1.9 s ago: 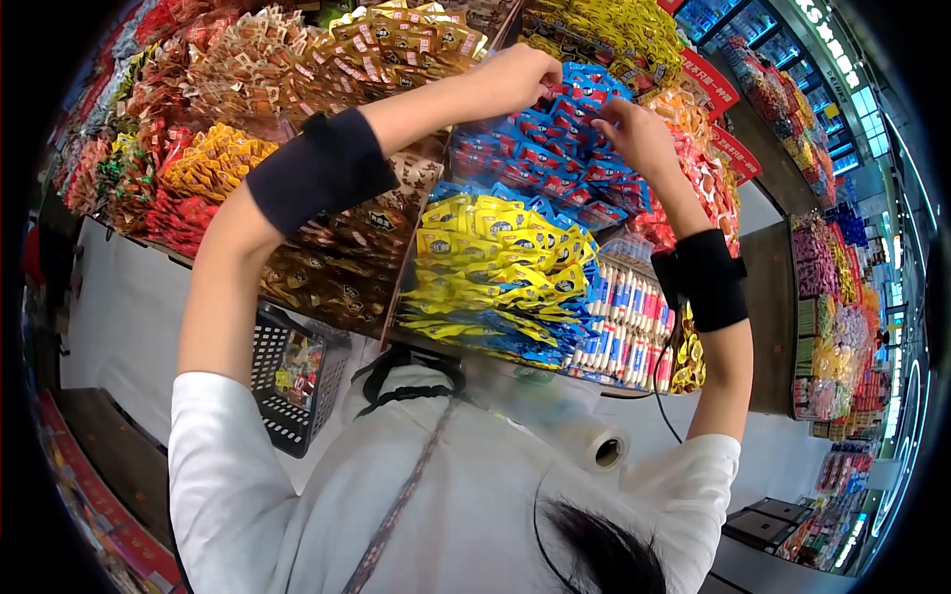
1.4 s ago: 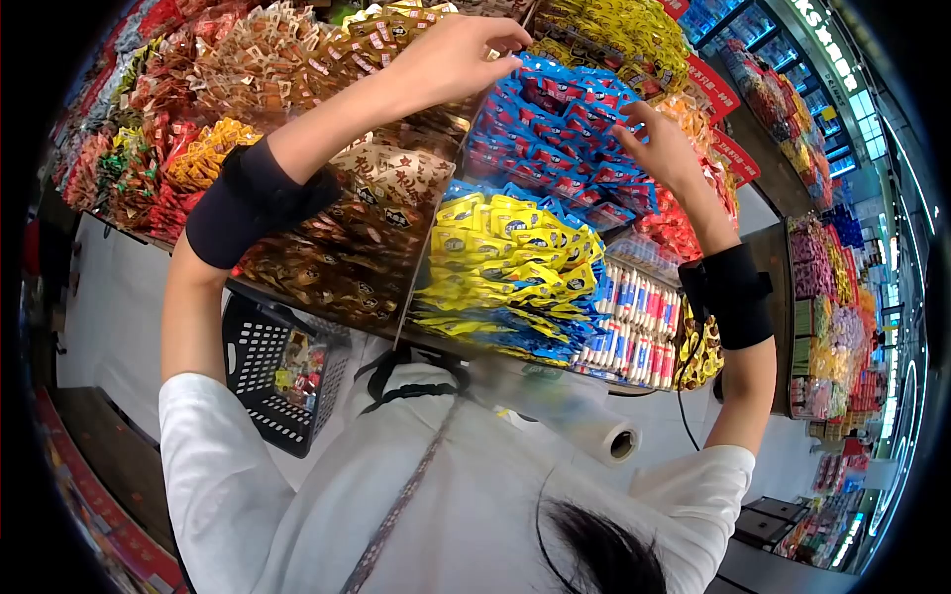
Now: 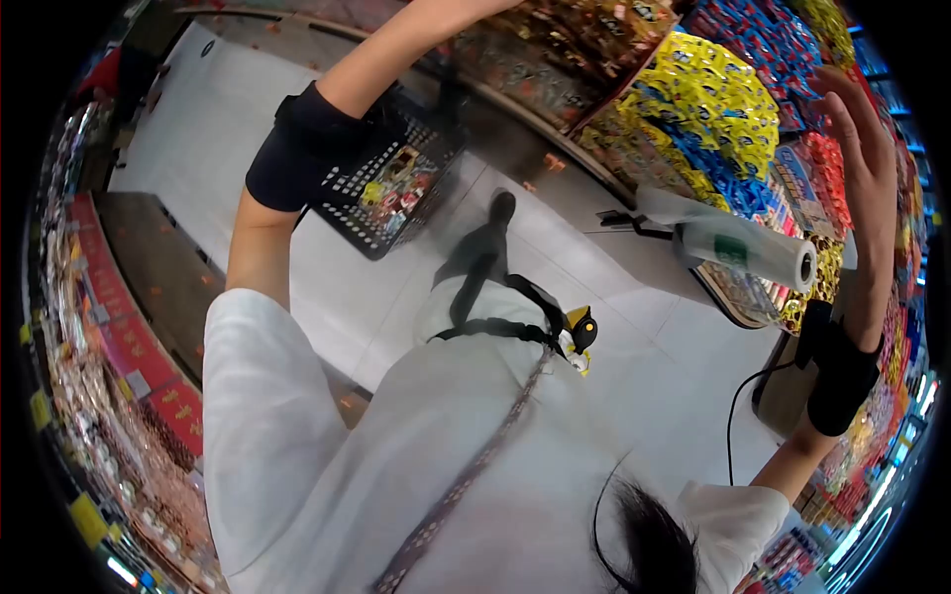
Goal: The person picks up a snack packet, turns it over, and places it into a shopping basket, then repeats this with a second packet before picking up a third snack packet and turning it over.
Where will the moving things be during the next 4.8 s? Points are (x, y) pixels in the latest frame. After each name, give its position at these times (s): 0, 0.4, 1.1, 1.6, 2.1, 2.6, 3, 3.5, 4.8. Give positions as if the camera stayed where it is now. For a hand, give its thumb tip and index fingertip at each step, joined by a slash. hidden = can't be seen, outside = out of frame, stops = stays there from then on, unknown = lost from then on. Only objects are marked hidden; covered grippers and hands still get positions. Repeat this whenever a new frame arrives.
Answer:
yellow snack packet with blue logo: (371, 192) (371, 192) (371, 192) (371, 192) (371, 192) (371, 192) (371, 192) (370, 194) (250, 121)
left hand: outside (304, 103)/(294, 84) (275, 180)/(272, 169) (312, 194)/(307, 183) (334, 200)/(331, 189) (358, 197)/(358, 187) (375, 188)/(374, 182) (378, 183)/(378, 180) (233, 134)/(229, 127)
right hand: (832, 101)/(817, 75) (550, 95)/(544, 81) (393, 154)/(398, 149) (400, 186)/(403, 184) (404, 193)/(406, 192) (406, 175)/(407, 172) (414, 148)/(415, 146) (416, 141)/(423, 140) (279, 116)/(281, 116)

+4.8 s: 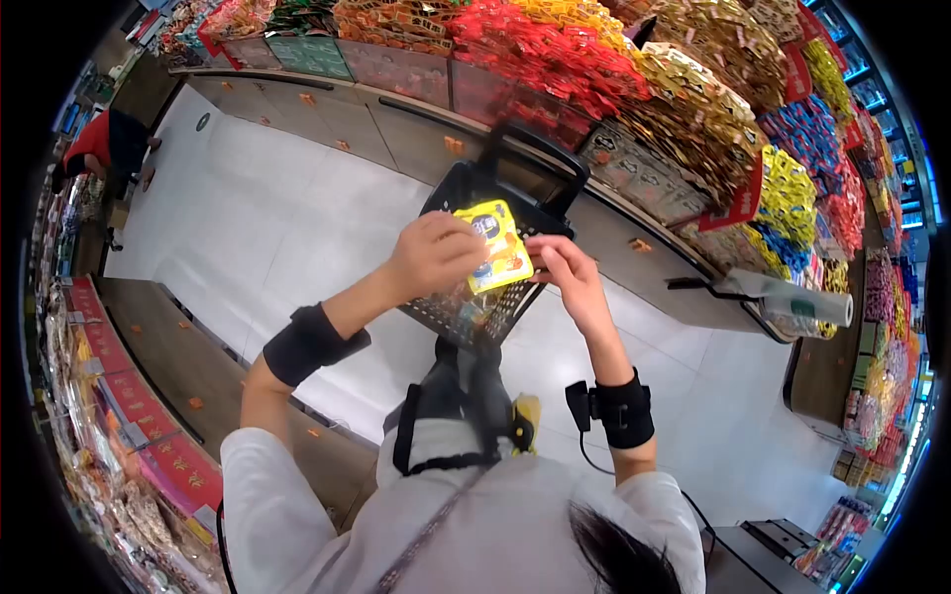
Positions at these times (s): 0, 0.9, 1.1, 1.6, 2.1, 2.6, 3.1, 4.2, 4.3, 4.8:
yellow snack packet with blue logo: (493, 245) (513, 309) (521, 310) (668, 342) (760, 354) (770, 299) (787, 208) (793, 159) (793, 160) (821, 177)
left hand: (472, 260)/(480, 254) (495, 277)/(500, 258) (508, 279)/(510, 261) (674, 320)/(667, 311) (766, 335)/(761, 335) (775, 291)/(770, 281) (794, 207)/(788, 198) (790, 151)/(788, 145) (791, 151)/(789, 146) (831, 160)/(827, 163)
right hand: (548, 248)/(533, 244) (541, 304)/(543, 289) (548, 307)/(550, 293) (684, 344)/(686, 335) (770, 353)/(769, 346) (779, 300)/(779, 294) (798, 217)/(795, 211) (788, 198)/(792, 182) (788, 198)/(792, 183) (824, 197)/(813, 185)

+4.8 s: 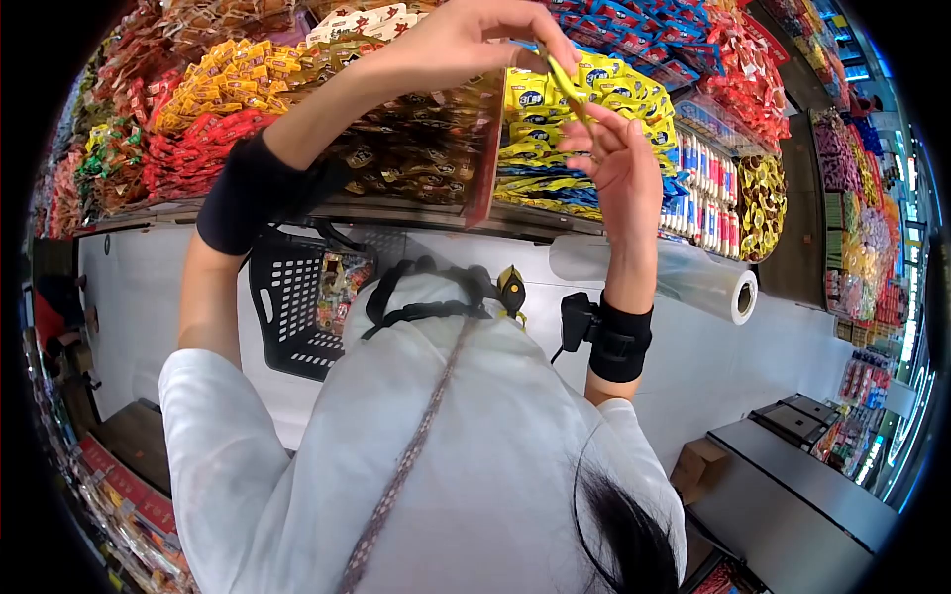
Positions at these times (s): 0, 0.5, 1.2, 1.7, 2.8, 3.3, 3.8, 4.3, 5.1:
yellow snack packet with blue logo: (572, 98) (561, 86) (549, 71) (542, 70) (551, 157) (557, 85) (570, 87) hidden hidden
yellow snack packet with blue logo: hidden hidden hidden hidden hidden hidden hidden (604, 125) (645, 194)
left hand: (553, 56)/(568, 61) (534, 95)/(543, 73) (519, 83)/(529, 58) (518, 82)/(519, 62) (512, 169)/(517, 141) (553, 71)/(545, 62) (549, 92)/(548, 88) (595, 144)/(600, 129) (633, 142)/(625, 136)
right hand: (620, 124)/(593, 107) (593, 115)/(599, 103) (535, 181)/(528, 131) (535, 174)/(524, 127) (565, 180)/(566, 159) (594, 200)/(597, 179) (611, 205)/(612, 185) (624, 213)/(624, 194) (661, 198)/(617, 195)

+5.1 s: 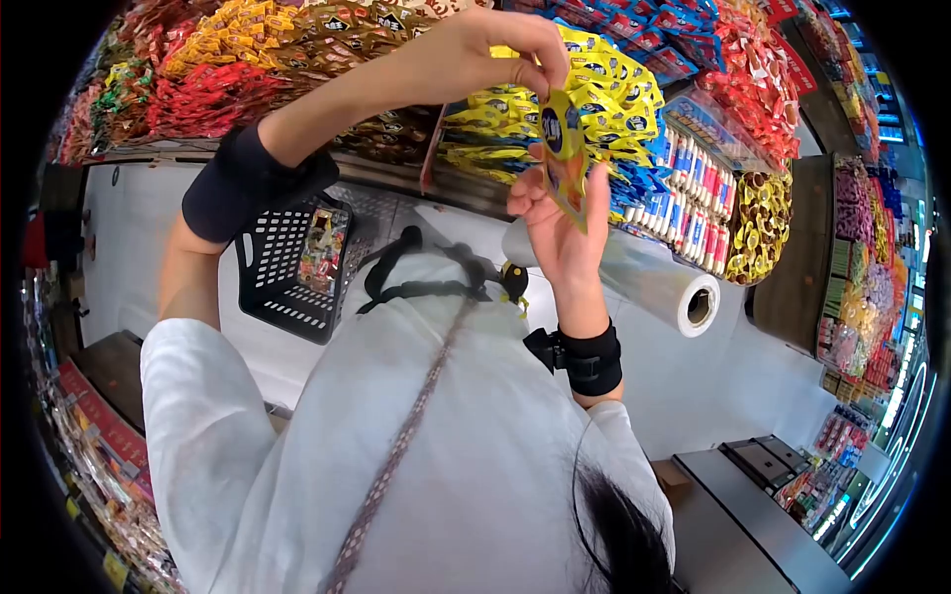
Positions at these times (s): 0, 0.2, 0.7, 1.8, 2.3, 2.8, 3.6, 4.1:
yellow snack packet with blue logo: (565, 156) (530, 135) (543, 112) (540, 84) (545, 127) (538, 71) (555, 115) (552, 110)
left hand: (545, 93)/(538, 87) (536, 52)/(555, 68) (528, 85)/(537, 76) (518, 56)/(532, 54) (502, 100)/(512, 89) (513, 63)/(512, 49) (531, 125)/(538, 116) (531, 119)/(533, 111)
right hand: (594, 166)/(537, 156) (567, 163)/(561, 146) (592, 156)/(603, 140) (546, 189)/(541, 144) (562, 165)/(562, 130) (523, 177)/(526, 150) (531, 193)/(527, 175) (530, 191)/(526, 173)

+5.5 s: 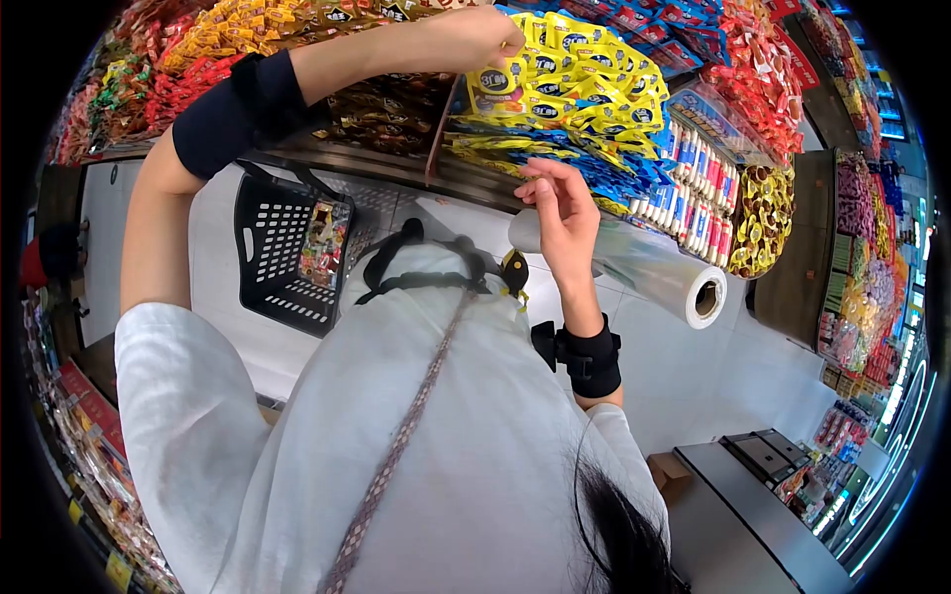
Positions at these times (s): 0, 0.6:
left hand: (501, 58)/(487, 57) (479, 109)/(475, 104)

